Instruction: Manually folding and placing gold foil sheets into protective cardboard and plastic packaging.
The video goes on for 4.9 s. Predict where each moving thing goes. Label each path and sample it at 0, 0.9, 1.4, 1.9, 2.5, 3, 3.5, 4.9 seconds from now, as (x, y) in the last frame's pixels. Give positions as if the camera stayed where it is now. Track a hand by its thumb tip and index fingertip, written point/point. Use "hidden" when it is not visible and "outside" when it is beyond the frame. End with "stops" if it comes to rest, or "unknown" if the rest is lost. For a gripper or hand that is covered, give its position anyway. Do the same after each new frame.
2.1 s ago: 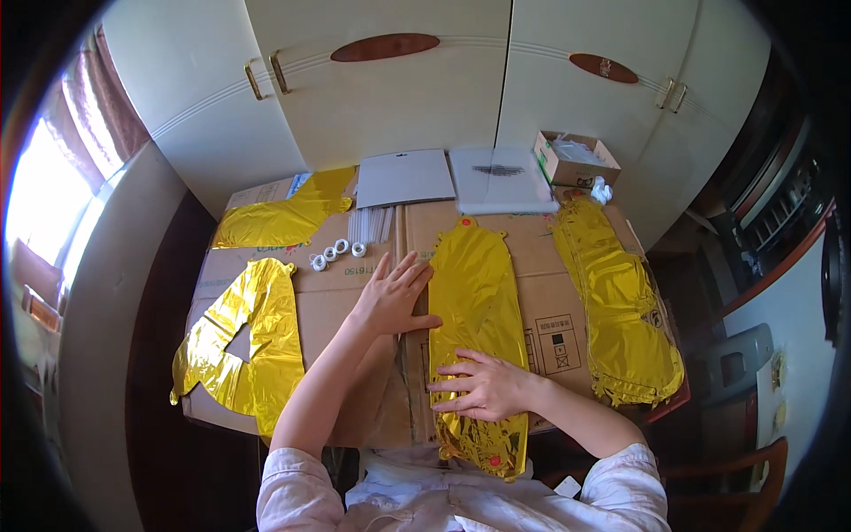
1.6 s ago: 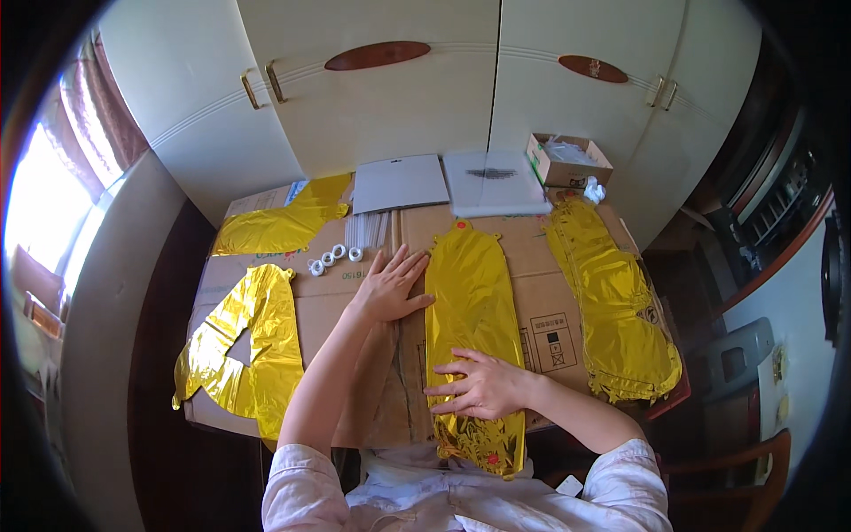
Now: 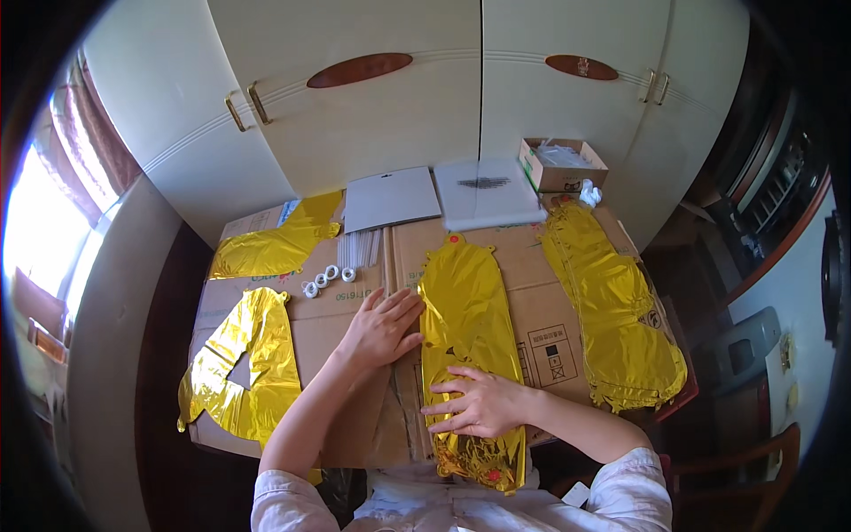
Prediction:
left hand: (422, 336)/(419, 301) (424, 329)/(417, 287) (427, 331)/(419, 284) (428, 357)/(426, 293) (429, 355)/(424, 296) (429, 354)/(427, 303) (429, 354)/(428, 299) (430, 367)/(423, 290)
right hand: (455, 434)/(433, 431) (467, 397)/(451, 388) (467, 398)/(449, 392) (467, 398)/(451, 392) (467, 397)/(450, 390) (468, 397)/(450, 389) (467, 397)/(452, 390) (459, 430)/(431, 431)

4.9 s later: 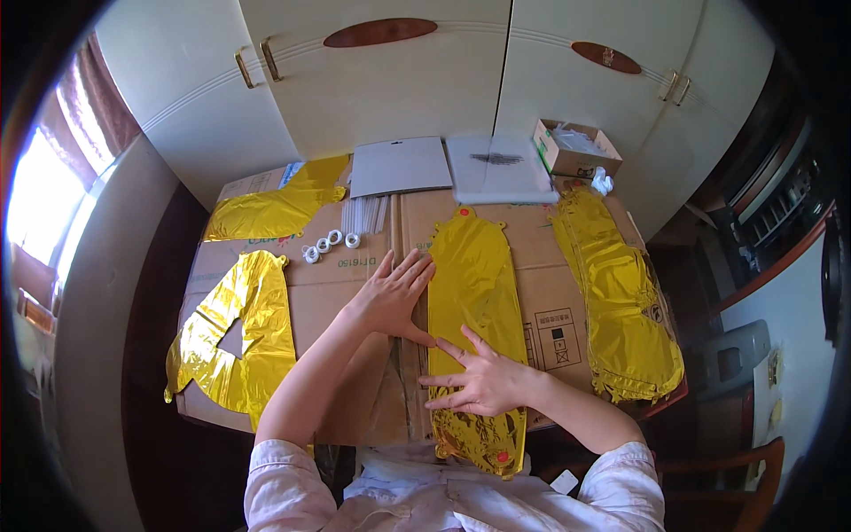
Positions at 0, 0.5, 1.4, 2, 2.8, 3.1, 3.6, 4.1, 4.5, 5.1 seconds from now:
long gold foil balloon stack: (476, 329) (476, 329) (476, 329) (476, 329) (476, 329) (470, 323) (459, 323) stops
left hand: (431, 342)/(428, 262) (437, 279)/(424, 235) (414, 380)/(424, 369) (421, 318)/(426, 301) (415, 279)/(413, 253) (436, 338)/(439, 296) (433, 386)/(440, 336) (430, 380)/(435, 330) unknown
right hand: (458, 410)/(429, 409) (455, 413)/(427, 408) (452, 415)/(428, 410) (450, 416)/(430, 410) (453, 412)/(422, 399) (475, 405)/(455, 380) (513, 407)/(517, 374) (507, 414)/(517, 373) (502, 426)/(517, 375) (510, 407)/(513, 366)

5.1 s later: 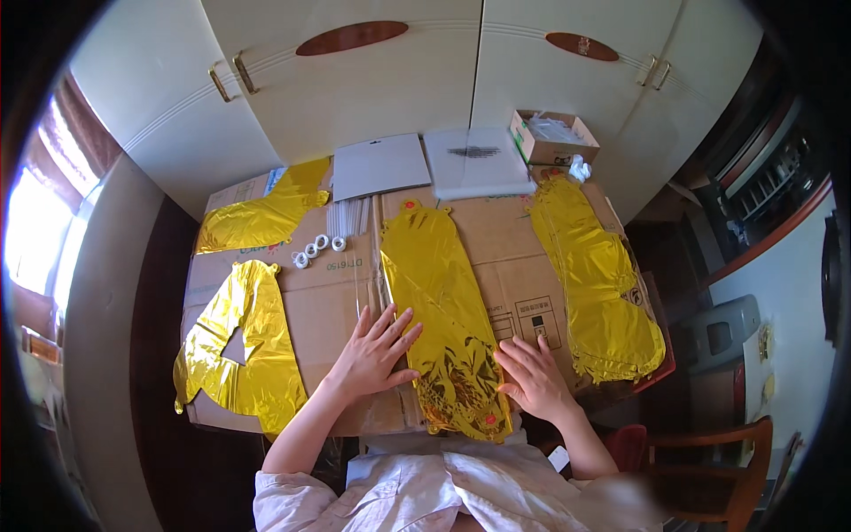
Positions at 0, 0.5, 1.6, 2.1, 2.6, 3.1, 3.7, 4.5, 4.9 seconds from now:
long gold foil balloon stack: (440, 313) (440, 316) (441, 314) (447, 338) stops
grey cardboard backing card with hang slot: (380, 166) (380, 166) (380, 166) (380, 166) (382, 162) (382, 158) (434, 252) (434, 289) (435, 283)
left hand: (420, 374)/(418, 324) (404, 318)/(386, 270) (400, 310)/(386, 270) (380, 199)/(374, 178) (373, 193)/(371, 192) (371, 188)/(369, 187) (417, 305)/(428, 294) (415, 332)/(438, 314) (420, 328)/(436, 307)
right hand: (497, 392)/(497, 353) (462, 283)/(459, 258) (439, 260)/(435, 242) (436, 260)/(436, 243) (440, 257)/(439, 240) (442, 255)/(440, 241) (476, 243)/(481, 216) (480, 299)/(488, 260) (481, 292)/(488, 261)

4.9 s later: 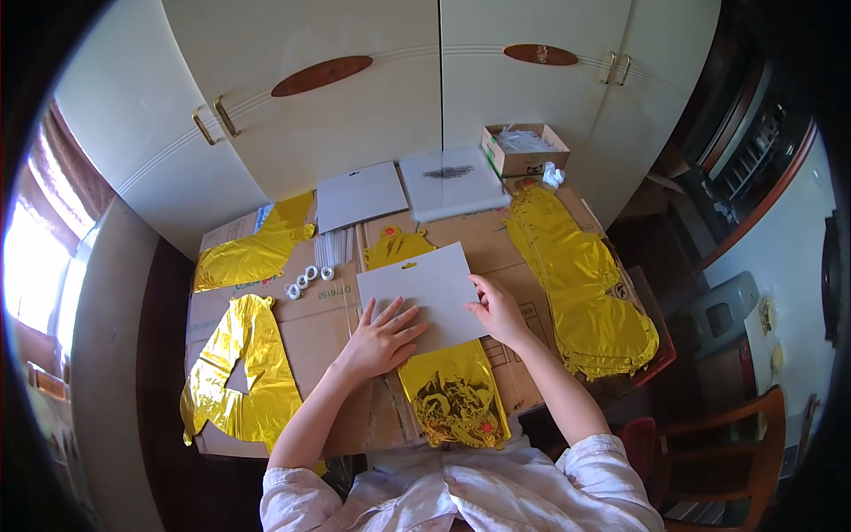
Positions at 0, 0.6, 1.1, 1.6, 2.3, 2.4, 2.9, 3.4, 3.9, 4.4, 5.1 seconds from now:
long gold foil balloon stack: (437, 350) (437, 350) (437, 350) (437, 350) (437, 350) (437, 350) (435, 355) (422, 312) (423, 310) (420, 305) (419, 302)
right hand: (467, 306)/(471, 276) (469, 310)/(468, 290) (469, 340)/(455, 334) (470, 341)/(457, 337) (476, 349)/(459, 338) (489, 372)/(464, 354) (494, 413)/(476, 409) (441, 288)/(447, 289) (438, 288)/(440, 276) (438, 283)/(440, 274) (437, 282)/(442, 265)

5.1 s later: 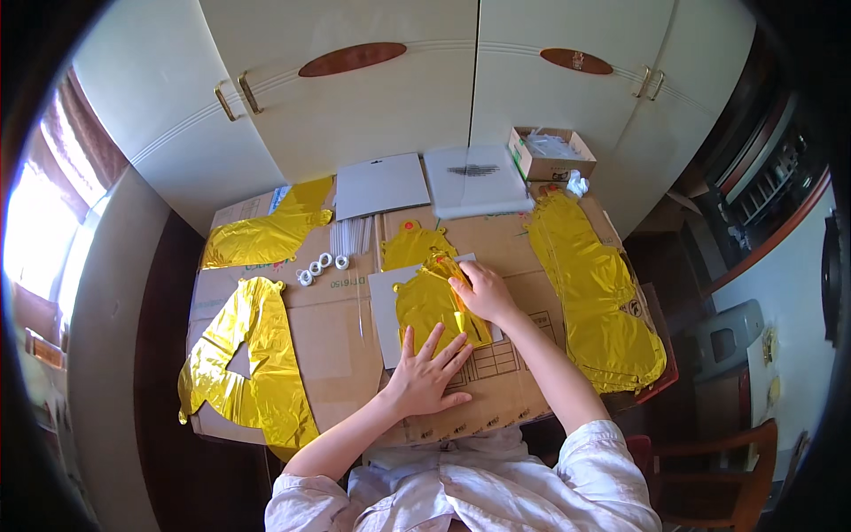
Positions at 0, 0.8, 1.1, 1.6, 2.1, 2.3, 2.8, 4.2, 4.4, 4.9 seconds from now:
long gold foil balloon stack: (433, 301) (434, 300) (437, 299) (428, 296) (428, 296) (433, 294) (449, 328) (453, 336) stops
grey cardboard backing card with hang slot: (431, 307) (431, 307) (431, 307) (431, 307) (431, 307) (430, 309) (450, 340) (560, 290) stops
right hand: (452, 281)/(458, 264) (465, 310)/(467, 267) (454, 266)/(463, 238) (443, 314)/(431, 300) (441, 311)/(431, 296) (449, 279)/(445, 258) (487, 295)/(490, 287) (480, 320)/(480, 299) (474, 317)/(478, 301) (464, 329)/(464, 314)

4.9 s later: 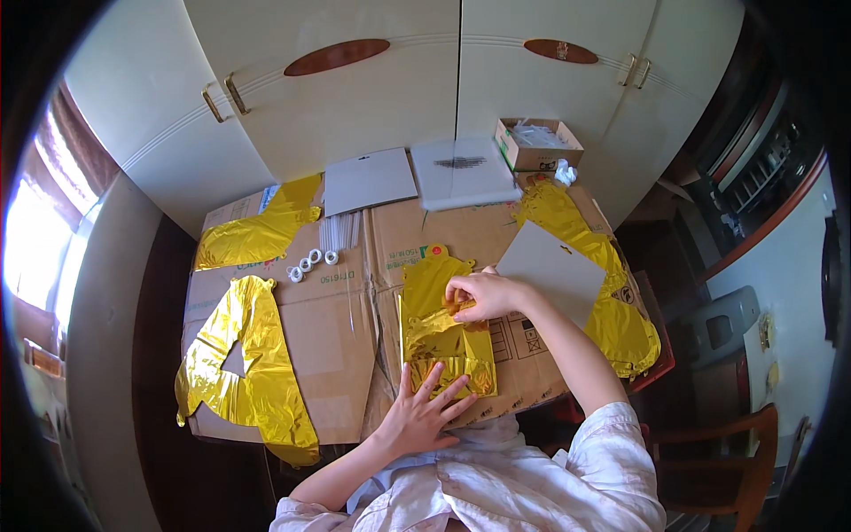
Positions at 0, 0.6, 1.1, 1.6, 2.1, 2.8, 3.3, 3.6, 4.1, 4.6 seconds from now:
right hand: (456, 320)/(456, 305) (451, 319)/(447, 310) (482, 317)/(481, 307) (503, 370)/(492, 362) (503, 369)/(491, 356) (498, 363)/(489, 349) (494, 355)/(488, 341) (487, 333)/(489, 328) (484, 332)/(473, 291) (484, 314)/(477, 270)

